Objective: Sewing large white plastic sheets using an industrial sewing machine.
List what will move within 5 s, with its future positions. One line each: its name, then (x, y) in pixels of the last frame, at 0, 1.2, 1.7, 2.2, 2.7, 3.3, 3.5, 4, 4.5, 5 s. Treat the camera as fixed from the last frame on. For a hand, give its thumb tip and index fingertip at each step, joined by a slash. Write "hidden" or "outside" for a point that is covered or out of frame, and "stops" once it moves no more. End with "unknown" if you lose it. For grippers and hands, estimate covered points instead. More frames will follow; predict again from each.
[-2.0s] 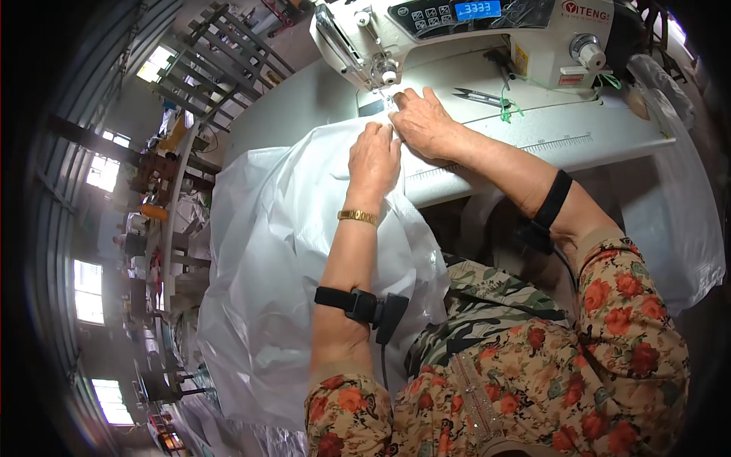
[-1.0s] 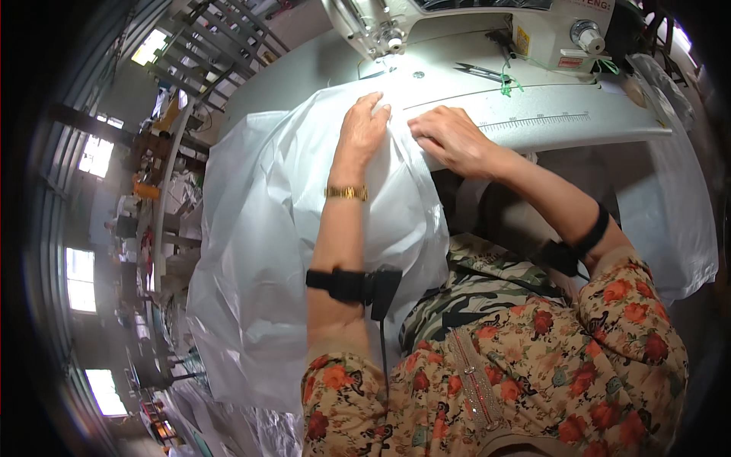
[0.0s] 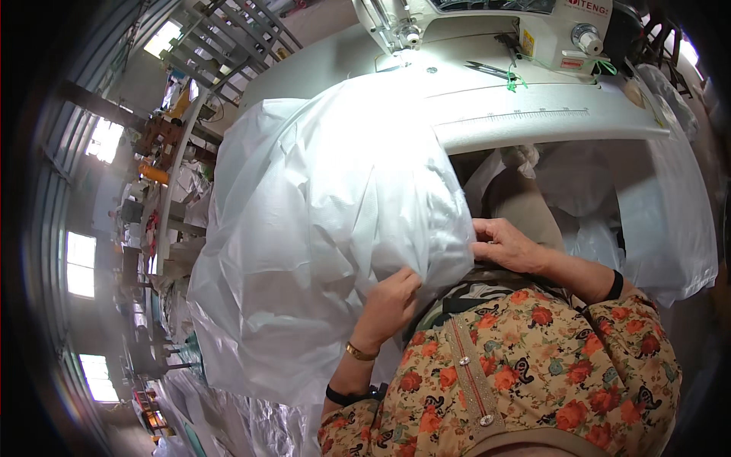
large white plastic sheet: (320, 223) (330, 221) (326, 225) (324, 225) (323, 227) (322, 227) (318, 228) (311, 228) (297, 226) (293, 240)
left hand: (412, 293)/(414, 286) (418, 249)/(426, 247) (380, 237)/(380, 239) (436, 245)/(431, 243) (403, 241)/(402, 243) (424, 241)/(425, 244) (436, 244)/(436, 244) (425, 240)/(429, 243) (398, 249)/(399, 248) (397, 266)/(391, 239)
right hand: (467, 248)/(462, 248) (431, 287)/(432, 277) (454, 225)/(460, 220) (463, 252)/(474, 247) (451, 255)/(452, 229) (453, 253)/(462, 233) (446, 259)/(457, 251) (448, 272)/(444, 262) (380, 269)/(374, 265) (404, 147)/(402, 142)

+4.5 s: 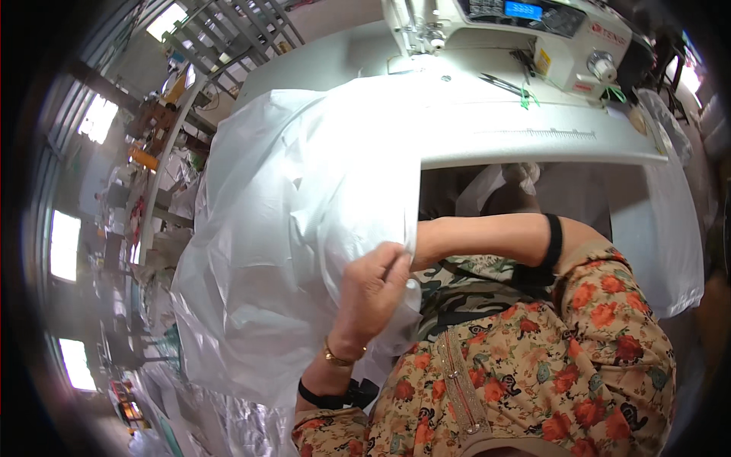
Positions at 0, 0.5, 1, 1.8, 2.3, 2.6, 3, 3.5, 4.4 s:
large white plastic sheet: (299, 226) (293, 240) (291, 253) (290, 255) (298, 242) (295, 239) (297, 243) (297, 243) (302, 240)
left hand: (406, 257)/(406, 257) (402, 274)/(397, 247) (410, 270)/(396, 233) (408, 248)/(400, 242) (390, 253)/(385, 249) (391, 260)/(388, 246) (385, 277)/(379, 237) (386, 254)/(394, 234) (387, 257)/(396, 234)
right hand: (380, 276)/(373, 272) (417, 155)/(415, 150) (406, 198)/(397, 192) (419, 209)/(420, 190) (414, 153)/(420, 142) (417, 156)/(411, 149) (417, 137)/(421, 127) (429, 126)/(434, 108) (426, 109)/(432, 94)

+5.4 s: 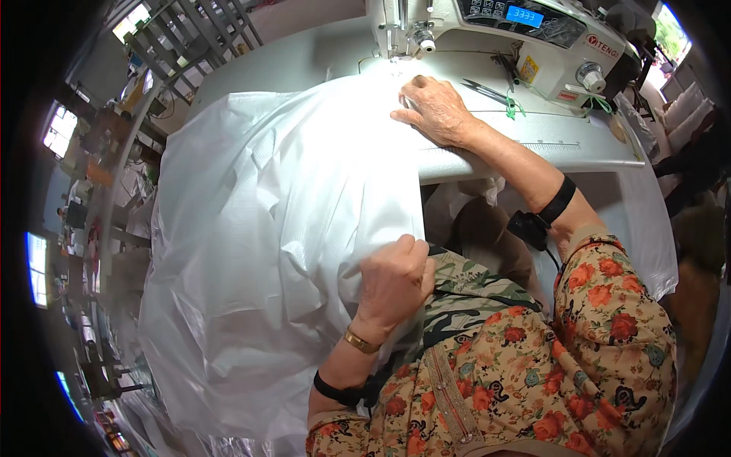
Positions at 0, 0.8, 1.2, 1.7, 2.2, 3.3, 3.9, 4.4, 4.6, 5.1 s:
large white plastic sheet: (286, 234) (266, 198) (257, 217) (272, 225) (279, 197) (265, 213) (268, 214) (271, 211) (274, 219) (271, 229)
left hand: (427, 258)/(416, 265) (403, 129)/(396, 132) (356, 184)/(342, 162) (373, 291)/(359, 278) (323, 287)/(319, 267) (333, 222)/(328, 205) (335, 207)/(335, 208) (356, 204)/(359, 205) (371, 190)/(364, 201) (383, 176)/(379, 195)
right hand: (394, 117)/(407, 102) (398, 111)/(399, 107) (399, 100)/(398, 92) (391, 271)/(384, 259) (361, 269)/(345, 261) (391, 279)/(387, 266) (468, 254)/(483, 252) (412, 170)/(415, 158) (419, 171)/(438, 164) (409, 169)/(416, 149)

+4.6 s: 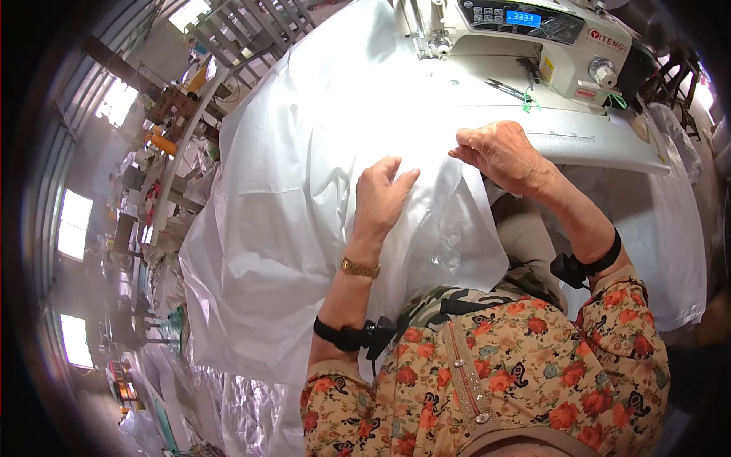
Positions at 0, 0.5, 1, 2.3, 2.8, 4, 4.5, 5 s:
large white plastic sheet: (320, 183) (315, 192) (308, 199) (321, 184) (323, 188) (300, 216) (298, 226) (304, 227)
left hand: (412, 168)/(405, 179) (424, 158)/(419, 176) (414, 153)/(419, 172) (434, 174)/(424, 187) (431, 198)/(428, 208) (411, 217)/(409, 218) (410, 215)/(408, 199) (410, 213)/(408, 204)
right hand: (457, 155)/(475, 151) (448, 151)/(454, 133) (429, 172)/(427, 163) (442, 241)/(458, 237) (426, 271)/(434, 264) (426, 195)/(426, 188) (424, 193)/(421, 187) (424, 171)/(426, 161)

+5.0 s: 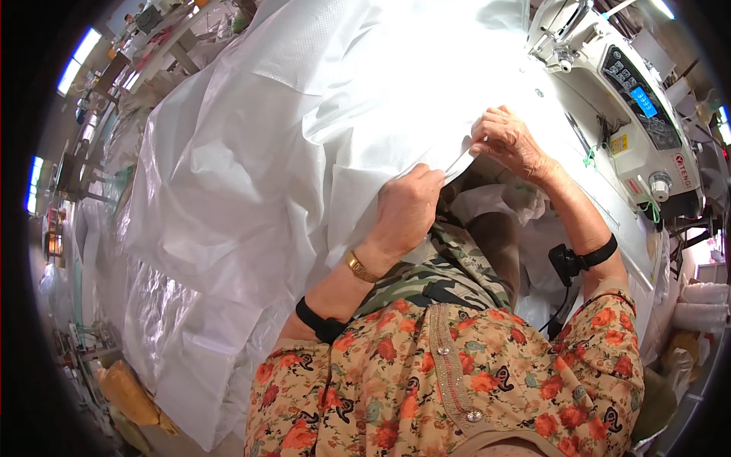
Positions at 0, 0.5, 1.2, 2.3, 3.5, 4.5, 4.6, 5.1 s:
large white plastic sheet: (314, 137) (347, 114) (339, 87) (354, 88) (410, 82) (383, 105) (380, 106) (370, 97)
left hand: (439, 185)/(443, 175) (471, 216)/(479, 200) (501, 137)/(494, 139) (403, 233)/(394, 209) (477, 155)/(474, 163) (484, 183)/(484, 184) (484, 183)/(483, 184) (470, 137)/(450, 149)
right hand: (473, 152)/(480, 145) (498, 115)/(516, 106) (504, 120)/(512, 105) (496, 187)/(515, 182) (464, 144)/(471, 120) (495, 186)/(502, 177) (492, 186)/(499, 178) (509, 153)/(500, 148)

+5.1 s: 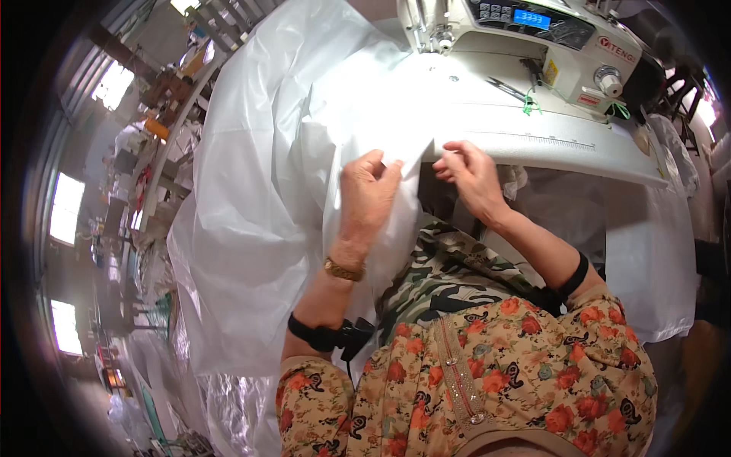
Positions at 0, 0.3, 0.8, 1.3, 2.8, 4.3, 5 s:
large white plastic sheet: (299, 177) (291, 163) (288, 211) (303, 229) (306, 239) (304, 217) (300, 200)
left hand: (396, 161)/(383, 182) (411, 142)/(402, 150) (413, 218)/(412, 216) (429, 202)/(448, 195) (419, 198)/(428, 205) (455, 225)/(435, 188) (423, 204)/(422, 196)
right hand: (446, 150)/(442, 150) (354, 189)/(344, 180) (433, 180)/(427, 175) (442, 191)/(431, 186) (445, 192)/(434, 188) (442, 196)/(432, 185) (426, 165)/(428, 156)

